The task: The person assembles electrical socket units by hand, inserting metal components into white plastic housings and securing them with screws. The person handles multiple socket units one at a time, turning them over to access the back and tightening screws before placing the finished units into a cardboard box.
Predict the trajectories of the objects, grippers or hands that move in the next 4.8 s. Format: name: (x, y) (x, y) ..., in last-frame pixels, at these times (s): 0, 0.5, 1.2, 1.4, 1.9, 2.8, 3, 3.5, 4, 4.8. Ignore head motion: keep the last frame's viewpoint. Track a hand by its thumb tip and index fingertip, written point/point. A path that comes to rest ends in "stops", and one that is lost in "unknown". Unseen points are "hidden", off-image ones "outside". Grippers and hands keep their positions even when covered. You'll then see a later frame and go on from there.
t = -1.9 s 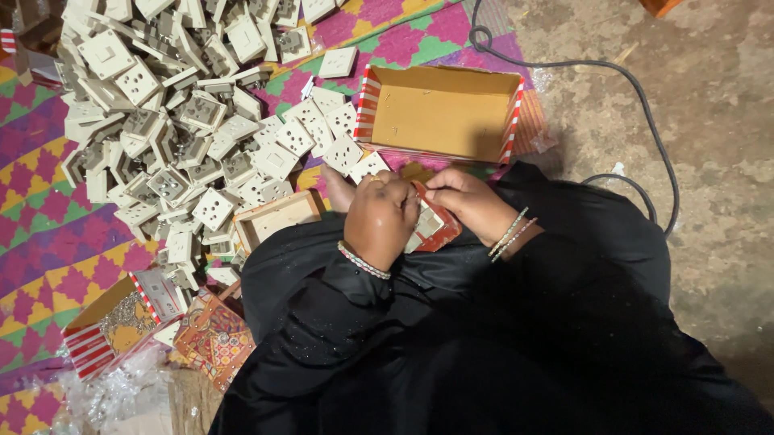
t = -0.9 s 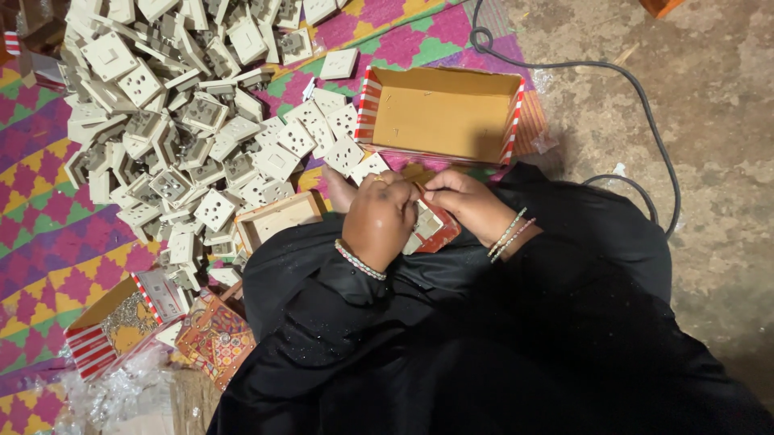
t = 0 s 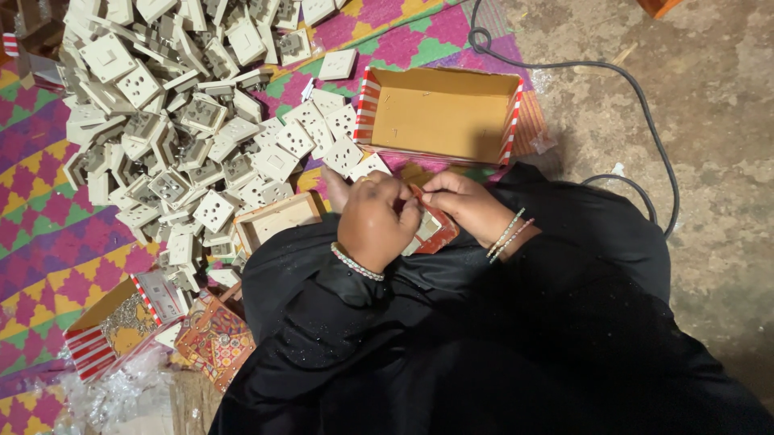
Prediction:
red plate with white socket and switch: (428, 225) (426, 225) (425, 221) (426, 222) (425, 223) (429, 224) (430, 224) (427, 225) (429, 227) (424, 210)
left hand: (410, 201)/(403, 203) (412, 206)/(403, 203) (399, 192)/(396, 195) (405, 200)/(406, 197) (408, 200)/(408, 197) (413, 201)/(404, 201) (415, 199)/(407, 198) (396, 202)/(404, 197) (402, 206)/(411, 201) (406, 179)/(406, 181)
right hand: (429, 198)/(423, 196) (427, 200)/(422, 196) (433, 195)/(427, 193) (432, 197)/(426, 195) (431, 198)/(425, 196) (431, 200)/(425, 195) (431, 200)/(425, 195) (431, 202)/(426, 198) (431, 202)/(425, 199) (438, 184)/(426, 181)

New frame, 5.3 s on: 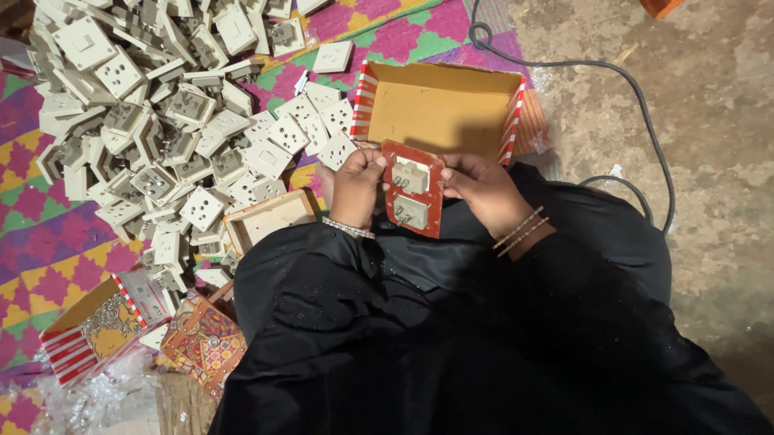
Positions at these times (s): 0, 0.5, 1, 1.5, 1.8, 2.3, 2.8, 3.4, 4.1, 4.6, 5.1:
red plate with white socket and switch: (412, 190) (493, 130) (520, 97) (516, 90) (503, 107) (494, 115) (475, 137) (431, 191) (434, 194) stops
left hand: (381, 160)/(385, 160) (400, 136)/(399, 134) (422, 141)/(415, 134) (431, 181)/(436, 179) (438, 181)/(441, 178) (445, 190)/(452, 180) (421, 196)/(418, 192) (424, 164)/(424, 161) (427, 168)/(430, 161) (433, 170)/(428, 167) (420, 180)/(433, 170)
right hand: (444, 172)/(434, 168) (553, 112)/(542, 104) (575, 94)/(568, 85) (569, 90)/(562, 79) (557, 96)/(549, 87) (546, 106)/(540, 97) (523, 122)/(512, 115) (443, 163)/(436, 162) (441, 165)/(433, 165) stops

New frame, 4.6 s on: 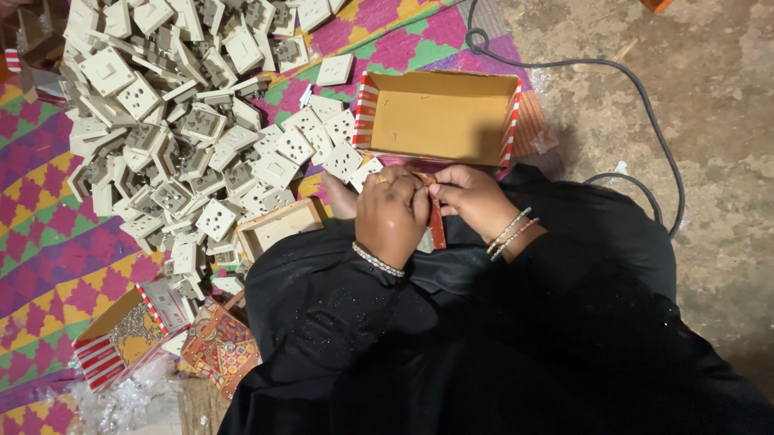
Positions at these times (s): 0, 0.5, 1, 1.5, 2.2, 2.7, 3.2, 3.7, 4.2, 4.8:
red plate with white socket and switch: (432, 214) (431, 214) (428, 214) (423, 217) (424, 216) (420, 214) (409, 188) (418, 173) (430, 173) (427, 174)
left hand: (424, 187)/(419, 185) (412, 197)/(424, 187) (410, 192)/(422, 185) (408, 191)/(420, 184) (411, 190)/(419, 183) (416, 176)/(420, 176) (374, 148)/(379, 150) (387, 125)/(393, 124) (426, 169)/(419, 164) (437, 186)/(425, 175)
right hand: (435, 184)/(428, 184) (435, 185)/(429, 185) (433, 186)/(428, 186) (432, 188)/(427, 186) (432, 188)/(427, 186) (430, 186)/(423, 181) (434, 190)/(430, 181) (442, 174)/(442, 173) (444, 172)/(444, 171) (448, 169)/(441, 172)

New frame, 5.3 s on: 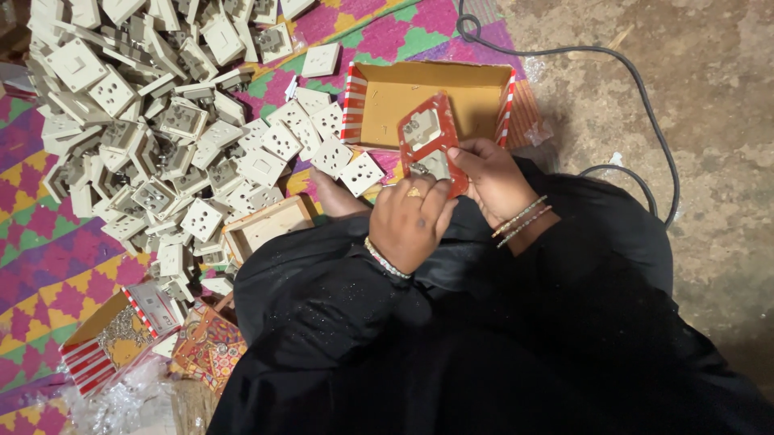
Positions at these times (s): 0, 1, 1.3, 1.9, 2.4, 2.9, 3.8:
red plate with white socket and switch: (431, 147) (447, 152) (507, 105) (525, 86) (529, 85) (471, 128) (423, 160)
left hand: (454, 203)/(447, 181) (403, 140)/(408, 137) (408, 122)/(405, 122) (431, 133)/(430, 126) (462, 127)/(459, 123) (376, 121)/(382, 109) (391, 142)/(384, 141)
right hand: (455, 149)/(450, 151) (452, 198)/(444, 108) (489, 157)/(518, 66) (508, 134)/(553, 51) (512, 130)/(562, 49) (472, 164)/(486, 88) (440, 187)/(422, 131)

